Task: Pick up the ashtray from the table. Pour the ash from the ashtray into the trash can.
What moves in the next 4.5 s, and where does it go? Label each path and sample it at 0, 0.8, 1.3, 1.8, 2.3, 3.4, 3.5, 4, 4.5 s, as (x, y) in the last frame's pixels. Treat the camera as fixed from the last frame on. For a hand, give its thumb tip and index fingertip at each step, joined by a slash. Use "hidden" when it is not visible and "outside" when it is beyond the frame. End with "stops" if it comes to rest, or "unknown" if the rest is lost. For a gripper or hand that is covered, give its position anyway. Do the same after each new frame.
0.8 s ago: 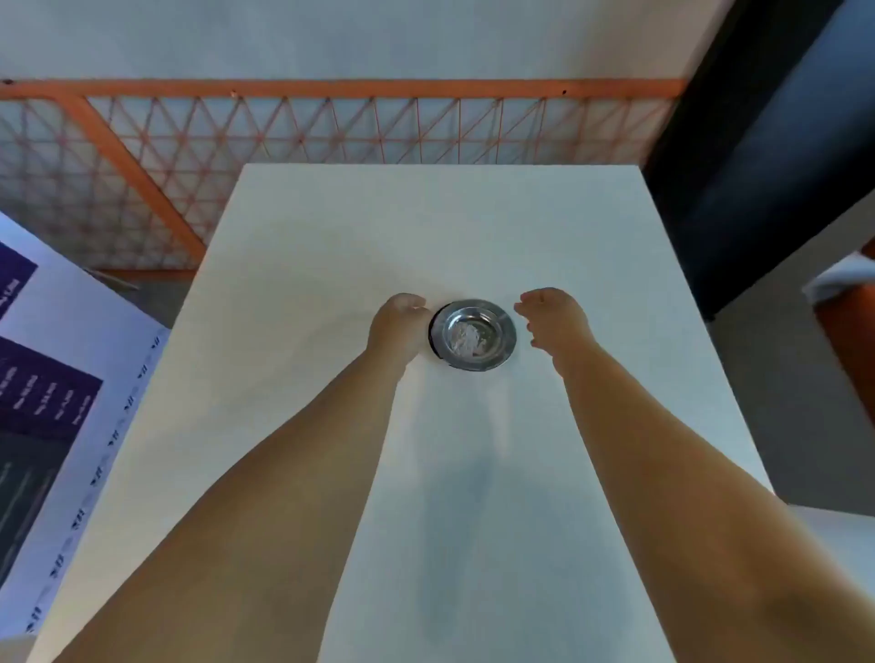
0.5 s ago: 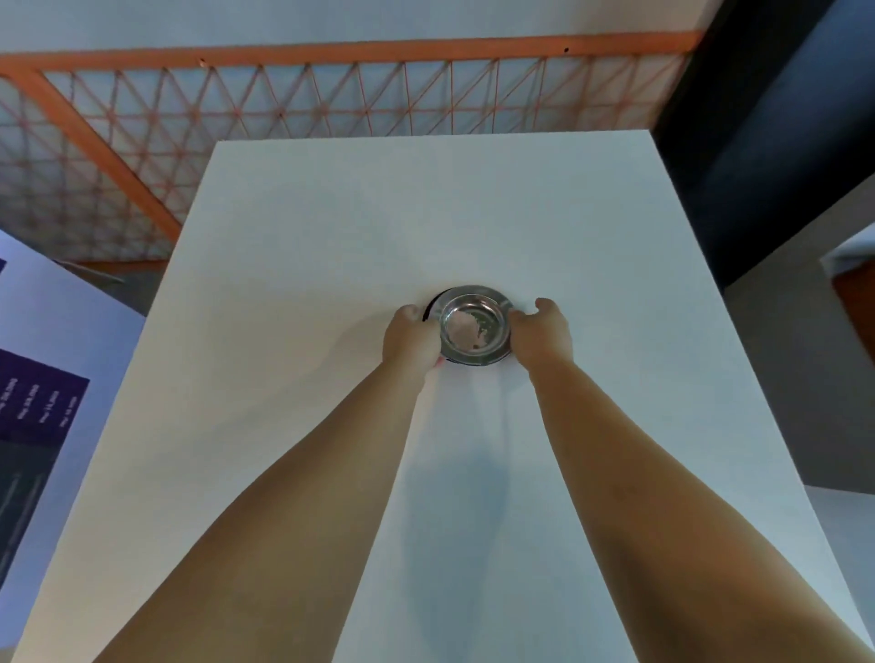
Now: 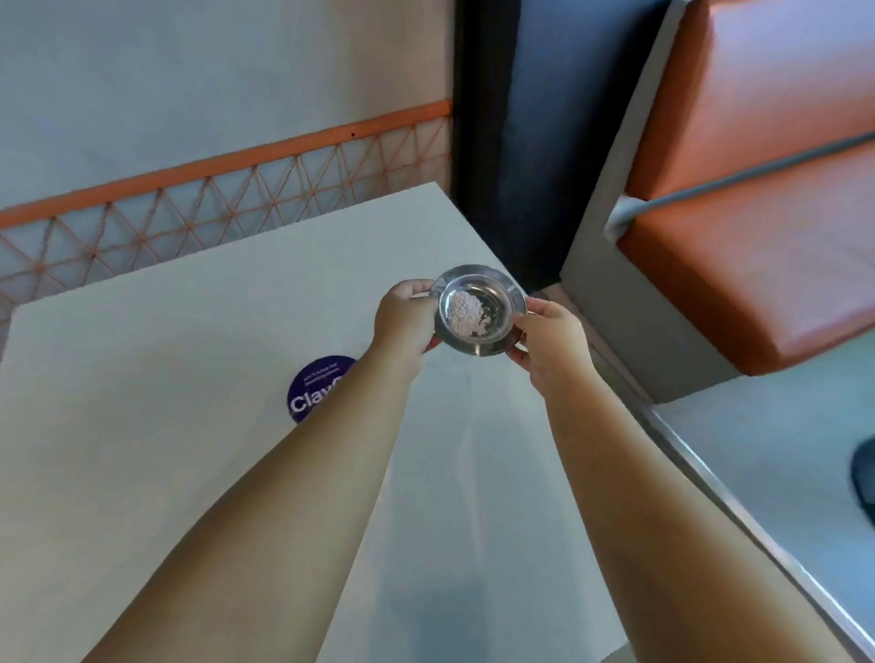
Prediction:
round metal ashtray: (477, 310) (770, 474) (679, 524) (664, 542) (654, 532) (665, 535) (661, 533) (667, 534) (684, 485)
white trash can swing lid: hidden (746, 532) (657, 501) (655, 485) (658, 482) (663, 484) (664, 485) (661, 487) (655, 502)
left hand: (443, 295)/(441, 286) (744, 460)/(744, 450) (640, 491)/(621, 459) (629, 501)/(624, 462) (632, 499)/(626, 463) (632, 498)/(627, 463) (632, 497)/(627, 463) (632, 504)/(624, 460) (663, 457)/(646, 455)
right hand: (511, 317)/(511, 304) (801, 489)/(796, 474) (707, 531)/(704, 522) (688, 538)/(682, 532) (665, 515)/(669, 515) (673, 519)/(677, 516) (671, 519)/(676, 517) (688, 525)/(681, 521) (715, 489)/(709, 478)

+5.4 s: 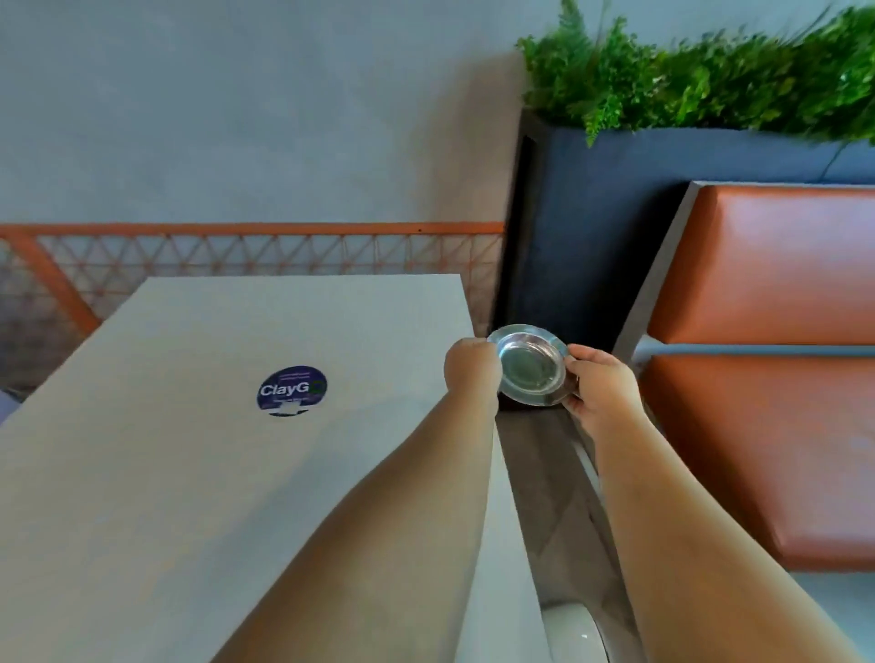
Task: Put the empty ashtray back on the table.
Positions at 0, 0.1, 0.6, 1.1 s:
round metal ashtray: (530, 365) (456, 359) (295, 389) (288, 387)
left hand: (484, 349)/(487, 347) (413, 348)/(419, 344) (265, 381)/(265, 382) (256, 387)/(254, 392)
right hand: (565, 361)/(562, 348) (490, 352)/(487, 340) (325, 384)/(328, 379) (323, 383)/(324, 386)

